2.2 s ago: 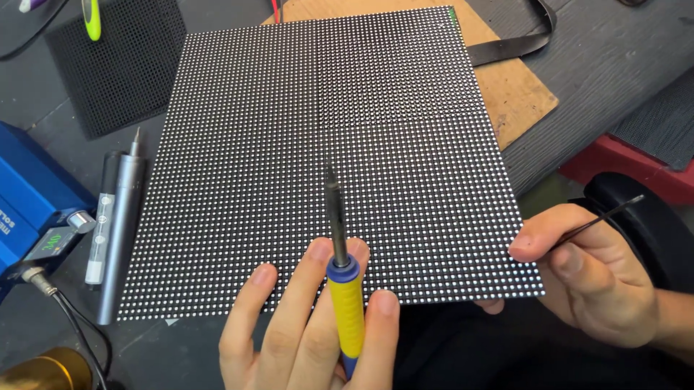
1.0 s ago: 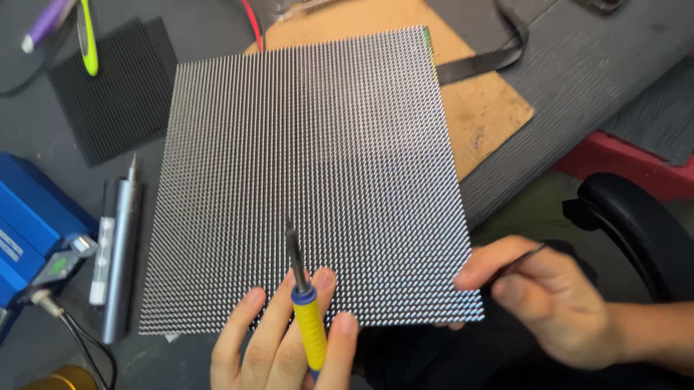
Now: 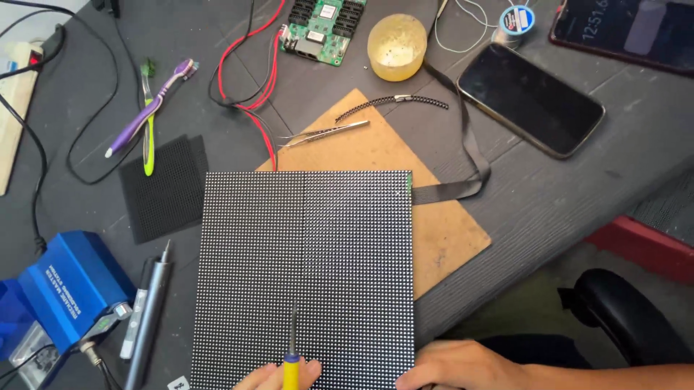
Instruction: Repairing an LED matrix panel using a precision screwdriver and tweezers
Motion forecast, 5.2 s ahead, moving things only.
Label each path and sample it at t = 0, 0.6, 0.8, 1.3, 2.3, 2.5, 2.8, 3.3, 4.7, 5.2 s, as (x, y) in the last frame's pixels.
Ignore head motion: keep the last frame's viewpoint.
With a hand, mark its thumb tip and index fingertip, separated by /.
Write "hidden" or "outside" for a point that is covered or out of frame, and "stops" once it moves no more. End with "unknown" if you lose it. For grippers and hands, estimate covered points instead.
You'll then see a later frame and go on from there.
yellow and blue soldering iron: (291, 374) (206, 218) (43, 210) (398, 256) (429, 274) (428, 277) (428, 270) (430, 263) stops
black curved tweezers: (497, 340) (581, 207) (561, 152) (548, 158) (538, 218) (534, 221) (534, 223) (531, 225) stops
left hand: outside/(317, 365) (80, 272)/(179, 213) (69, 266)/(135, 222) (399, 297)/(397, 280) (424, 284)/(434, 273) (426, 288)/(434, 277) (439, 291)/(431, 271) (444, 289)/(431, 266) (447, 286)/(432, 266) (450, 286)/(433, 265)
right hand: outside/(403, 383) (578, 222)/(520, 211) (541, 178)/(499, 172) (482, 173)/(469, 151) (481, 223)/(473, 205) (480, 226)/(473, 202) stops

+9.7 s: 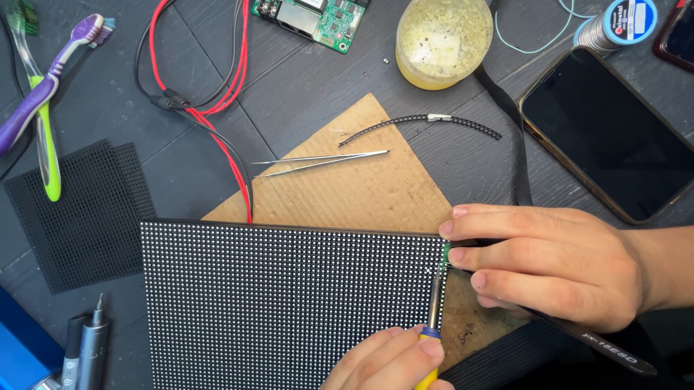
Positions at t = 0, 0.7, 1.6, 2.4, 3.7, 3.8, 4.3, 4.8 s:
yellow and blue soldering iron: (428, 340) (429, 341) (431, 340) (430, 341) (411, 366) (410, 366) (410, 371) (356, 388)
black curved tweezers: (548, 319) (557, 316) (552, 314) (552, 314) (531, 314) (529, 315) (523, 303) (526, 311)
left hand: (448, 376)/(430, 343) (448, 376)/(431, 348) (451, 374)/(434, 345) (450, 376)/(434, 346) outside/(422, 376) outside/(421, 378) outside/(419, 384) outside
right hand: (494, 300)/(484, 282) (495, 302)/(485, 283) (495, 298)/(482, 283) (499, 301)/(483, 284) (468, 311)/(455, 288) (467, 310)/(453, 287) (469, 309)/(451, 292) (492, 370)/(462, 349)

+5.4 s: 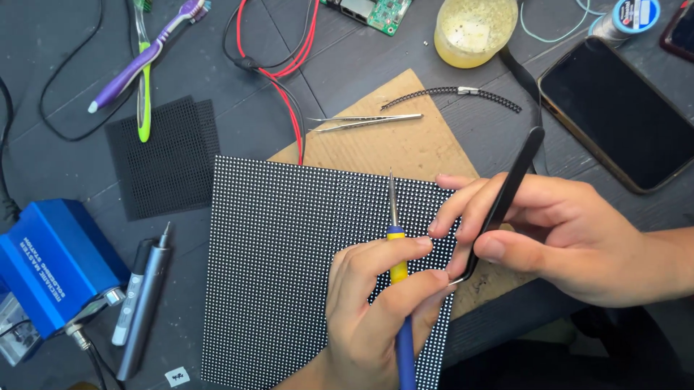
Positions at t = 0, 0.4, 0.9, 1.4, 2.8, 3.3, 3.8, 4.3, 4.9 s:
yellow and blue soldering iron: (397, 247) (393, 242) (388, 239) (383, 238) (374, 239) (371, 239) (372, 238) (376, 238) (383, 238)
black curved tweezers: (502, 203) (515, 202) (552, 278) (540, 285) (534, 286) (530, 291) (532, 292) (539, 296) (551, 301)
left hand: (438, 286)/(440, 274) (437, 280)/(435, 268) (432, 274)/(429, 266) (422, 273)/(427, 265) (413, 269)/(418, 265) (410, 271)/(414, 265) (413, 271)/(418, 268) (418, 269)/(424, 267) (432, 270)/(430, 267)
right hand: (485, 244)/(464, 239) (497, 245)/(470, 232) (508, 291)/(478, 270) (499, 294)/(474, 275) (490, 288)/(466, 275) (490, 291)/(469, 275) (494, 292)/(474, 276) (497, 292)/(479, 279) (499, 293)/(485, 282)

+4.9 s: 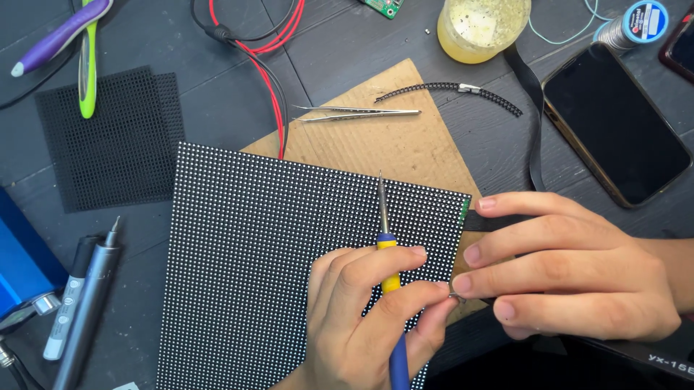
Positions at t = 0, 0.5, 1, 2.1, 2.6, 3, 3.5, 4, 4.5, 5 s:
black curved tweezers: (586, 339) (577, 347) (579, 340) (558, 334) (558, 338) (561, 339) (563, 338) (567, 341) (568, 339) (573, 339)
left hand: (445, 295)/(441, 289) (439, 294)/(436, 293) (442, 293)/(438, 292) (426, 287)/(424, 287) (425, 287)/(423, 288) (429, 287)/(426, 287) (429, 289)/(429, 287) (431, 287)/(430, 286) stops
right hand: (521, 323)/(505, 311) (514, 326)/(501, 313) (516, 320)/(502, 309) (503, 317)/(487, 307) (499, 319)/(494, 310) (502, 317)/(497, 310) (505, 319)/(498, 308) (500, 317)/(493, 309) (506, 316)/(499, 308) (509, 316)/(501, 306)

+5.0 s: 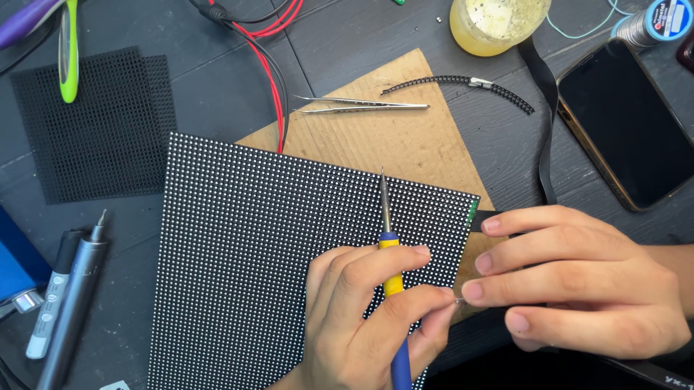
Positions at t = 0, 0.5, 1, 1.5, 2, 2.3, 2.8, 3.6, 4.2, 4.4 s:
yellow and blue soldering iron: (389, 252) (425, 252) (457, 279) (454, 280) (454, 276) (456, 273) stops
black curved tweezers: (594, 356) (637, 264) (615, 244) (601, 249) stops
left hand: (447, 299)/(444, 295) (447, 309)/(454, 306) (451, 313)/(459, 288) (454, 298)/(468, 285) (460, 283)/(471, 278) (461, 279)/(474, 275) (459, 283)/(472, 275) (462, 280)/(474, 273) (452, 284)/(469, 275) (451, 283)/(469, 276)
right hand: (523, 327)/(515, 317) (558, 250)/(554, 220) (542, 233)/(545, 208) (538, 231)/(533, 211) (537, 230)/(527, 213) (534, 231)/(526, 210) (531, 231)/(523, 211) (534, 233)/(528, 210) (540, 231)/(528, 210) (542, 232)/(529, 210)

